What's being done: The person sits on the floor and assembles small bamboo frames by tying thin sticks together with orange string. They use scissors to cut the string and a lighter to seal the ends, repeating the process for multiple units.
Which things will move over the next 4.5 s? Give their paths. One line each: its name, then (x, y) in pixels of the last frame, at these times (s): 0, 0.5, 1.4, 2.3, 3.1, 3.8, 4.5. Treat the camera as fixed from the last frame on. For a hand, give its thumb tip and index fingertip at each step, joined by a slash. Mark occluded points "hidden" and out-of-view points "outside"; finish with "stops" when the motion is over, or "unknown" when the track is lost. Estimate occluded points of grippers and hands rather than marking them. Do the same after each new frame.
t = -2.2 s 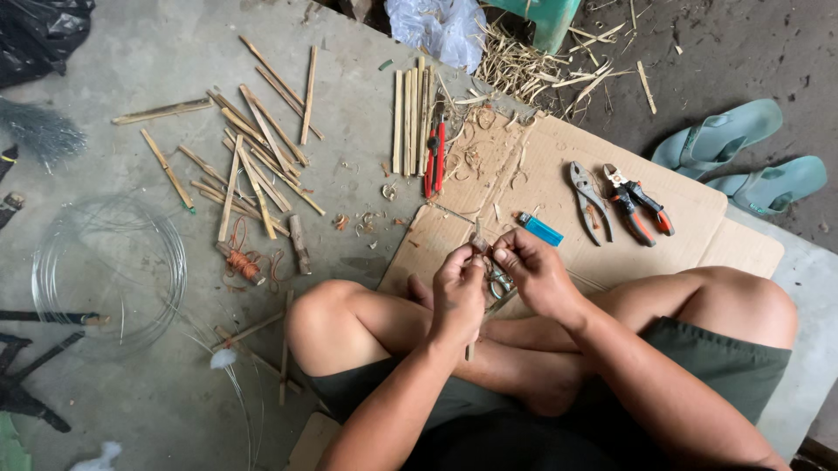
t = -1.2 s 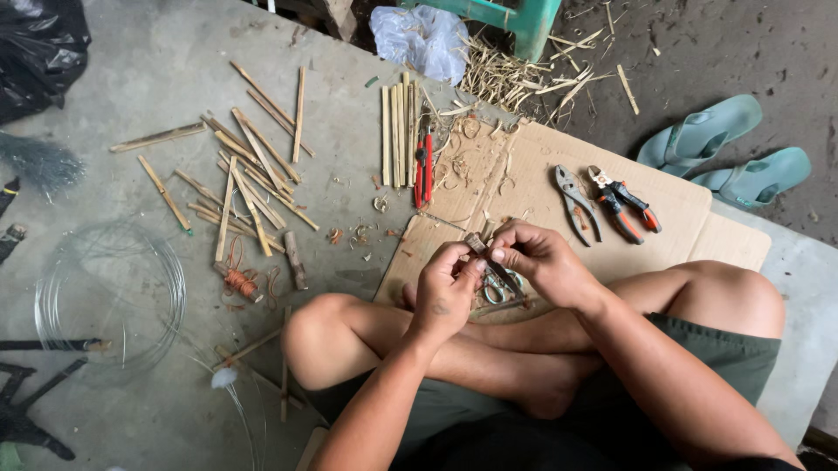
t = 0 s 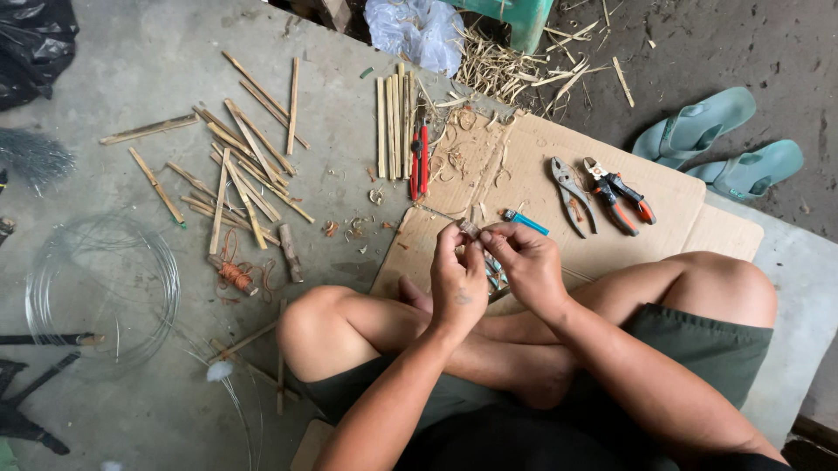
triangular bamboo stick frame: (474, 242) (461, 262) (480, 260) (500, 235) (501, 233) (481, 238) (485, 368)
length of orange string: (474, 235) (462, 253) (457, 269) (465, 254) (461, 254) (472, 296) (487, 355)
left hand: (476, 241)/(470, 227) (457, 255)/(462, 233) (453, 269)/(450, 269) (461, 247)/(455, 240) (449, 232)/(447, 233) (468, 271)/(467, 274) (480, 330)/(478, 341)
right hand: (490, 237)/(486, 237) (467, 255)/(468, 253) (465, 261)/(461, 256) (467, 238)/(466, 245) (472, 241)/(470, 246) (484, 269)/(484, 264) (506, 346)/(530, 354)

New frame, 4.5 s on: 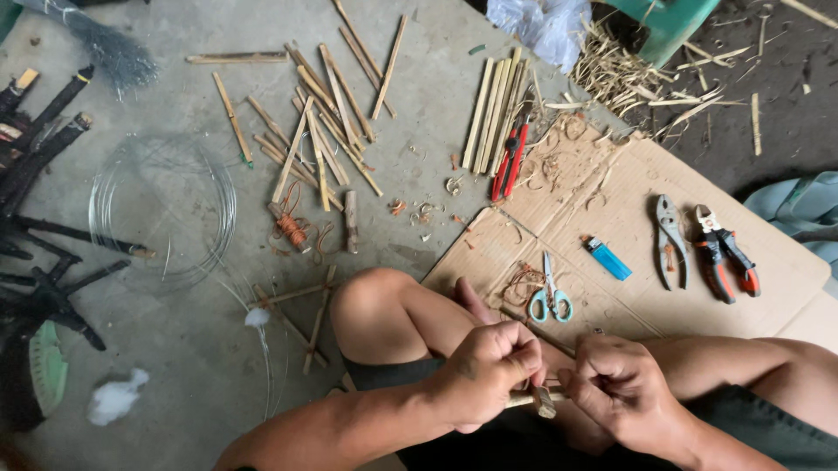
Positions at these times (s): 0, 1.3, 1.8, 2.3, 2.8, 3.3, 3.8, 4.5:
triangular bamboo stick frame: (540, 395) (534, 236) (535, 239) (530, 240) (528, 238) (533, 236) (534, 239) (539, 234)
length of orange string: (545, 382) (531, 267) stops
left hand: (543, 355)/(539, 366) (522, 258)/(524, 265) (528, 267)/(529, 273) (526, 266)/(528, 260) (529, 266)/(536, 263) (531, 264)/(533, 260) (523, 270)/(527, 264) (518, 274)/(521, 264)
right hand: (566, 377)/(592, 392) (539, 267)/(547, 260) (541, 285)/(541, 274) (533, 280)/(537, 274) (533, 288)/(532, 280) (543, 267)/(547, 266) (536, 276)/(536, 271) (540, 261)/(535, 268)

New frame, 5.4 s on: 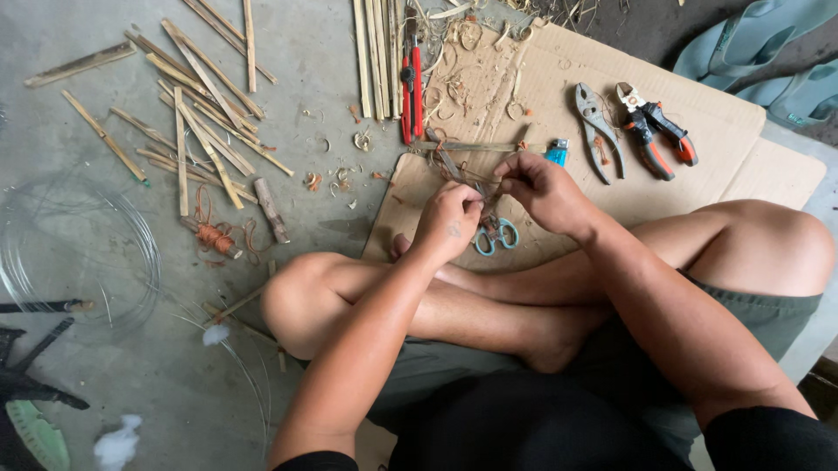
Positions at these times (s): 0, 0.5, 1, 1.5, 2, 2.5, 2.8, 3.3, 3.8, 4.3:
triangular bamboo stick frame: (479, 160) (479, 158) (473, 147) (451, 165) (443, 165) (423, 186) (421, 185) (424, 165) (433, 140) (431, 139)
length of orange string: (491, 194) (484, 205) (498, 202) (500, 193) (498, 187) (481, 191) (476, 191) (483, 178) (484, 150) (469, 168)
left hand: (477, 204)/(476, 198) (461, 206)/(463, 204) (477, 201)/(504, 190) (496, 190)/(493, 187) (486, 185)/(486, 181) (477, 171)/(476, 156) (475, 168)/(473, 153) (472, 174)/(487, 144) (471, 168)/(485, 106) (455, 183)/(463, 166)
right hand: (501, 186)/(495, 177) (499, 218)/(506, 214) (505, 212)/(505, 205) (511, 199)/(510, 192) (511, 198)/(507, 195) (493, 203)/(495, 200) (486, 207)/(490, 207) (485, 198)/(485, 196) (484, 175)/(481, 169) (474, 178)/(480, 171)

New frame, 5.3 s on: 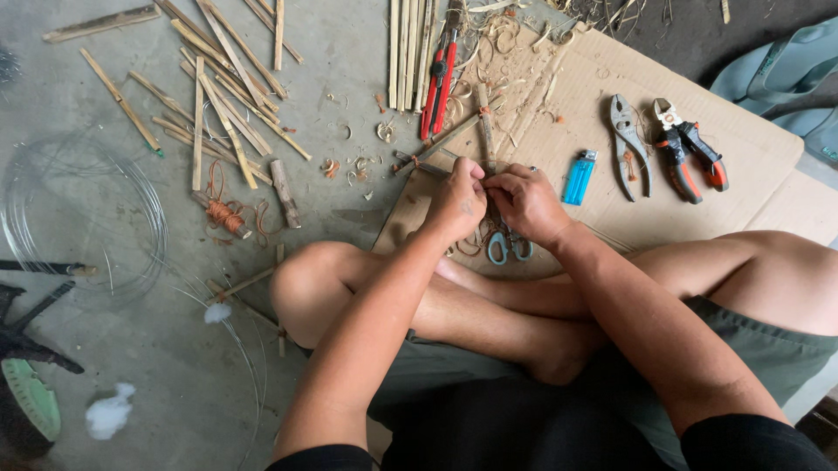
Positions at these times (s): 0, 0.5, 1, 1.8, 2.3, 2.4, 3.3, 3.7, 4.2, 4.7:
triangular bamboo stick frame: (458, 144) (464, 144) (461, 147) (462, 148) (466, 154) (467, 154) (472, 153) (476, 151) (486, 140) (484, 143)
length of orange string: (483, 181) (489, 178) (483, 184) (486, 189) (499, 189) (503, 189) (496, 182) (497, 185) (508, 171) (512, 169)
left hand: (479, 190)/(476, 172) (477, 187)/(485, 165) (478, 188)/(475, 178) (486, 199)/(481, 198) (488, 206)/(482, 205) (488, 210)/(485, 206) (480, 206)/(477, 204) (498, 202)/(489, 199) (503, 191)/(496, 195) (498, 195)/(494, 191)
right hand: (492, 191)/(486, 184) (497, 193)/(494, 191) (498, 191)/(496, 193) (499, 195)/(496, 193) (520, 186)/(520, 185) (523, 183)/(527, 182) (528, 187)/(520, 177) (509, 196)/(521, 195) (510, 176)/(533, 190) (544, 189)/(521, 162)

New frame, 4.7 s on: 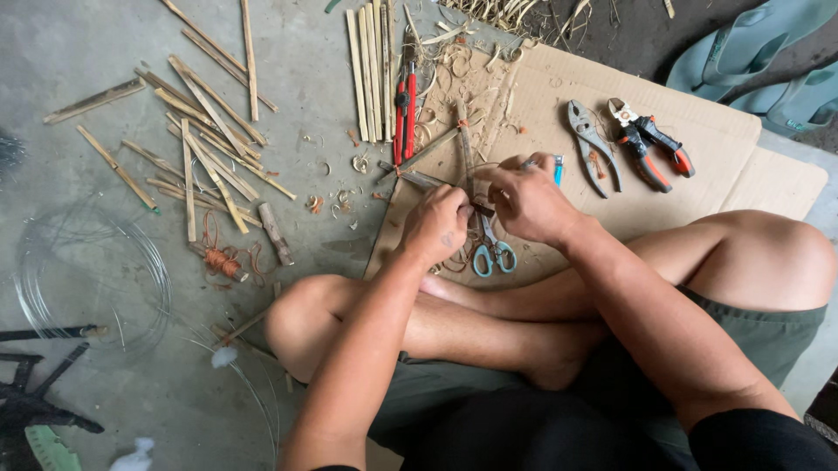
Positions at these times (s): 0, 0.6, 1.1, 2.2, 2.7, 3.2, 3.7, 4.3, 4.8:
triangular bamboo stick frame: (445, 162) (447, 164) (443, 170) (464, 169) (469, 167) (477, 168) (483, 170) (490, 201) (489, 196)
length of orange string: (474, 183) (474, 201) (479, 193) (475, 201) (484, 196) (485, 195) (492, 193) (502, 187) (498, 185)
left hand: (466, 208)/(463, 205) (475, 205)/(468, 208) (476, 198)/(497, 181) (468, 195)/(472, 190) (471, 200)/(473, 185) (468, 193)/(477, 191) (484, 193)/(479, 193) (471, 184)/(469, 187) (475, 180)/(472, 188)
right hand: (505, 198)/(480, 175) (483, 220)/(474, 202) (480, 227)/(470, 220) (481, 208)/(480, 206) (485, 203)/(488, 196) (492, 192)/(491, 198) (499, 186)/(494, 189) (527, 152)/(513, 170) (552, 116)/(557, 146)

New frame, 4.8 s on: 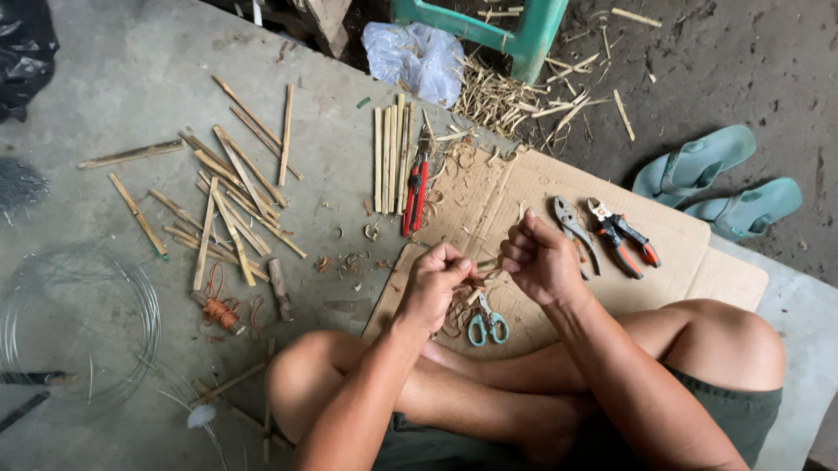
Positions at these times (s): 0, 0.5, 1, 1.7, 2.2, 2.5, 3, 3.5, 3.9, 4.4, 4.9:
triangular bamboo stick frame: (479, 275) (463, 249) (471, 264) (450, 254) (422, 223) (415, 220) (427, 217) (442, 227) (457, 222) (451, 216) (488, 248)
light blue handled scissors: (486, 319) (486, 319) (486, 319) (495, 312) (532, 298) (547, 318) (590, 305) (623, 294) (650, 300) (640, 306) (497, 329)
length of orange string: (487, 266) (473, 251) (483, 251) (450, 246) (418, 216) (411, 214) (429, 218) (446, 221) (459, 223) (456, 224) (486, 258)
left hand: (466, 261)/(464, 267) (454, 238)/(448, 245) (493, 280)/(488, 278) (446, 236)/(440, 222) (408, 214)/(404, 207) (402, 208)/(400, 204) (422, 208)/(418, 200) (431, 216)/(429, 208) (450, 219)/(448, 213) (446, 224)/(448, 220) (472, 241)/(475, 239)
right hand: (531, 213)/(536, 237) (519, 218)/(507, 229) (465, 215)/(472, 220) (501, 338)/(510, 322) (559, 303)/(548, 286) (564, 323)/(544, 297) (623, 295)/(602, 266) (659, 305)/(640, 269) (681, 318)/(671, 279) (667, 302)/(614, 298) (531, 338)/(487, 315)

